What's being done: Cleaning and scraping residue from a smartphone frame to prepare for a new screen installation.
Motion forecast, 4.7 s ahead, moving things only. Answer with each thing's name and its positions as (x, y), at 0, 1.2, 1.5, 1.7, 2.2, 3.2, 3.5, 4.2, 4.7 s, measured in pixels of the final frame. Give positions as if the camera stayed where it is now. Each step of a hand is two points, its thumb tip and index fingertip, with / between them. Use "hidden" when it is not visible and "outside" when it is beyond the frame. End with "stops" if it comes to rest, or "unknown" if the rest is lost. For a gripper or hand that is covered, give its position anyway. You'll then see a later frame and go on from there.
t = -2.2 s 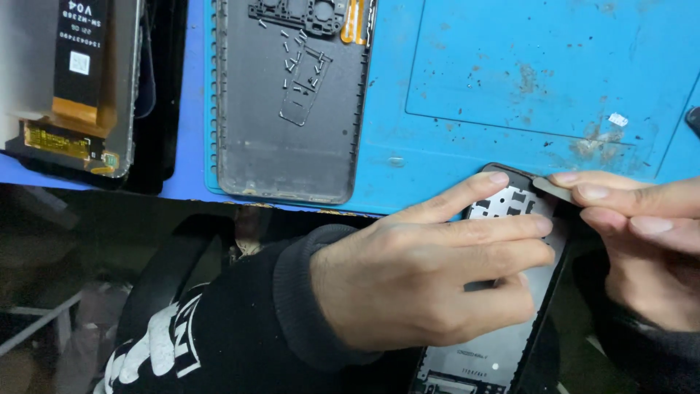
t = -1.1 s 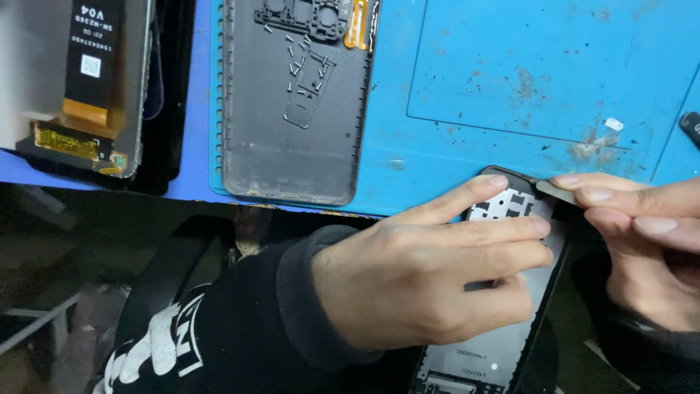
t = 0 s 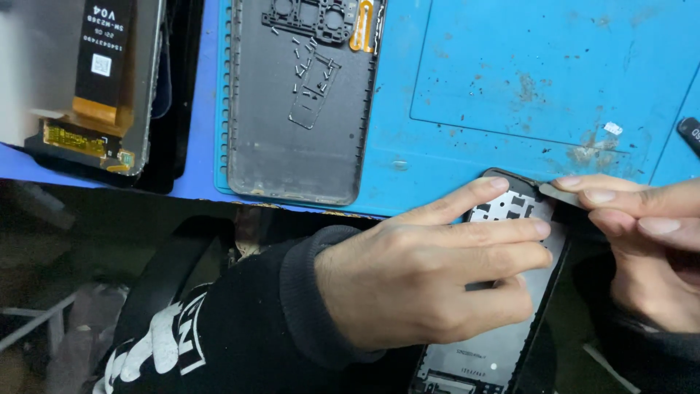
smartphone frame with silver plate: (504, 280) (505, 283) (507, 285) (506, 286) (506, 286) (500, 305) (492, 317) (503, 322) (519, 322)
metal scraper knife: (573, 199) (573, 198) (575, 197) (578, 198) (574, 196) (582, 183) (587, 176) (581, 228) (674, 172)
left hand: (508, 291)/(485, 298) (509, 292)/(489, 299) (511, 296)/(495, 298) (508, 298)/(492, 301) (512, 297)/(495, 300) (496, 303)/(492, 302) (489, 317)/(487, 314) (494, 320)/(497, 318) (507, 319)/(518, 316)
right hand: (609, 208)/(603, 215) (611, 205)/(631, 220) (617, 205)/(617, 218) (615, 209)/(604, 223) (610, 215)/(615, 219) unknown

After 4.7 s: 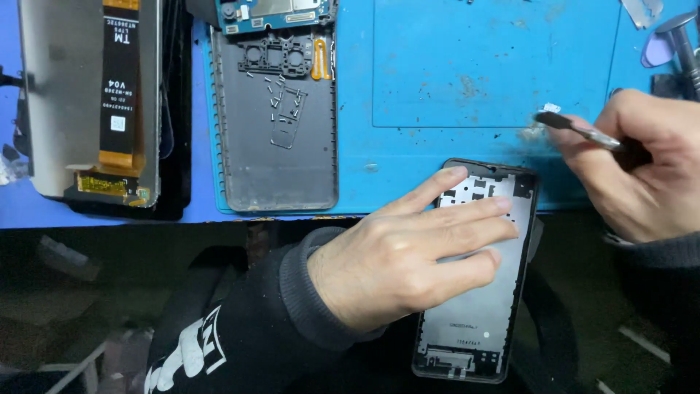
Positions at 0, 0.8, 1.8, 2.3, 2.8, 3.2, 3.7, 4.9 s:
smartphone frame with silver plate: (477, 271) (487, 267) (468, 264) (467, 261) (463, 264) (460, 265) stops
metal scraper knife: (593, 134) (612, 170) (579, 196) (578, 195) (580, 196) (578, 207) (573, 203) (568, 202)
left hand: (468, 271)/(475, 267) (483, 257)/(488, 246) (465, 254)/(457, 257) (463, 252)/(455, 258) (461, 257)/(456, 258) (457, 262)/(455, 261) (460, 264)/(457, 262) (453, 264)/(452, 260)
right hand: (570, 133)/(595, 145) (582, 158)/(586, 158) (549, 188)/(541, 185) (553, 188)/(553, 189) (550, 185)/(546, 186) (538, 182)/(545, 188) (539, 179)/(539, 188) (530, 181)/(533, 195)

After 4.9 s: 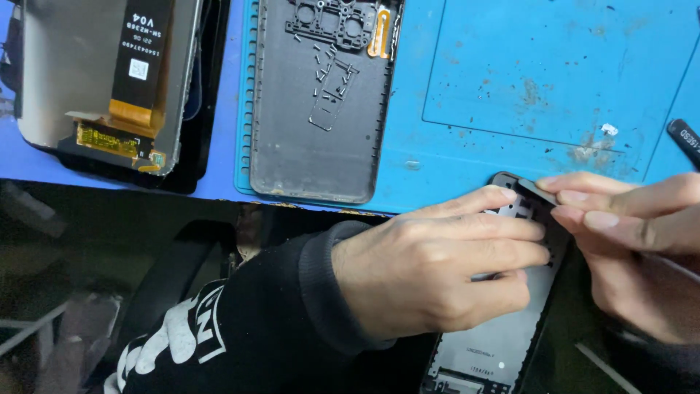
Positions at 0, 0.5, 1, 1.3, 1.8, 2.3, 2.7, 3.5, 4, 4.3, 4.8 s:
metal scraper knife: (617, 238) (612, 241) (613, 230) (602, 231) (599, 241) (601, 238) (576, 230) (566, 231) stops
right hand: (576, 208)/(578, 224) (571, 205)/(574, 217) (596, 214)/(593, 217) (577, 216)/(571, 210) (571, 222)/(573, 220) (580, 222)/(571, 217) (570, 209)/(562, 215) (555, 216)/(560, 219) (564, 210)/(554, 214) (570, 213)/(553, 210) (568, 210)/(555, 208)

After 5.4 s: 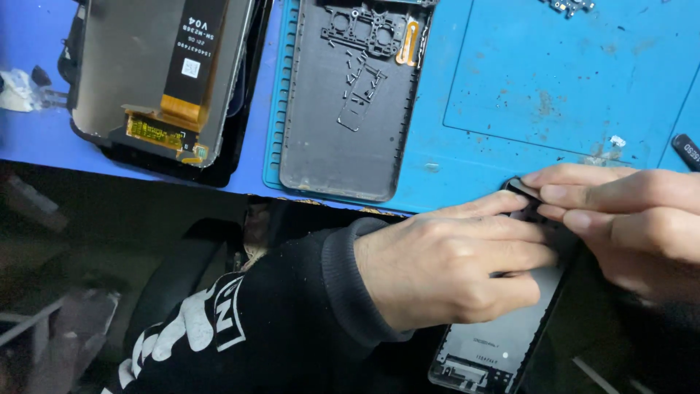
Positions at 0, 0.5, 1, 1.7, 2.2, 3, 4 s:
smartphone frame with silver plate: (511, 288) (541, 309) (580, 264) (637, 299) (611, 287) (579, 322) (592, 307)
metal scraper knife: (571, 222) outside outside outside outside outside outside
left hand: (505, 292)/(506, 285) (536, 302)/(530, 303) (502, 314)/(566, 311) (531, 372)/(612, 353) (530, 352)/(563, 340) (465, 347)/(588, 361) outside/(588, 317)
right hand: (571, 216)/(574, 218) outside outside outside outside outside outside

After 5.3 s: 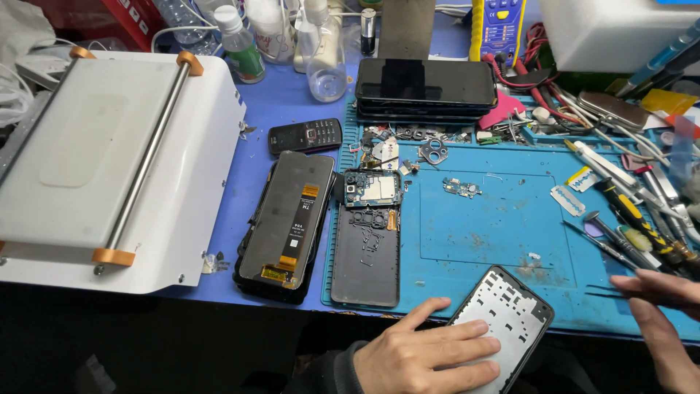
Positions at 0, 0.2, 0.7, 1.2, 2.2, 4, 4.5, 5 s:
smartphone frame with silver plate: (494, 333) (495, 334) (483, 335) (490, 337) (497, 345) hidden hidden (515, 361)
black tweezers: (640, 295) (639, 307) (643, 307) (583, 305) (553, 304) (567, 293) (582, 298) (594, 312)
left hand: (473, 382)/(483, 370) (475, 384)/(484, 374) (457, 375)/(483, 353) (493, 376)/(494, 359) (495, 391)/(502, 376) unknown
right hand: (634, 298)/(642, 272) (636, 298)/(627, 299) (616, 317)/(619, 319) (561, 301)/(567, 300) (553, 308)/(563, 303) (531, 285)/(548, 294) (547, 286)/(572, 294) (541, 295)/(568, 300)

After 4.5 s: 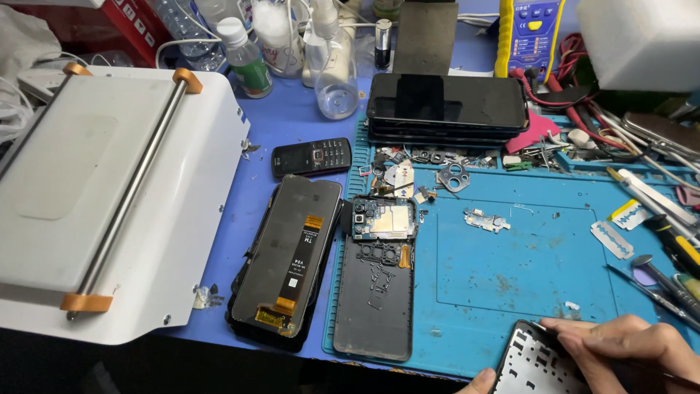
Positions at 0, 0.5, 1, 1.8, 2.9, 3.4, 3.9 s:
smartphone frame with silver plate: hidden outside (513, 390) (508, 380) (509, 382) stops
black tweezers: (612, 348) (633, 374) (591, 341) (581, 340) (580, 343) (578, 339) (585, 350)
right hand: (573, 328)/(601, 341) (567, 342)/(598, 351) (545, 318)/(574, 332) (545, 317)/(556, 333) (543, 322)/(557, 334) (540, 316)/(548, 334) (546, 322)/(553, 344)

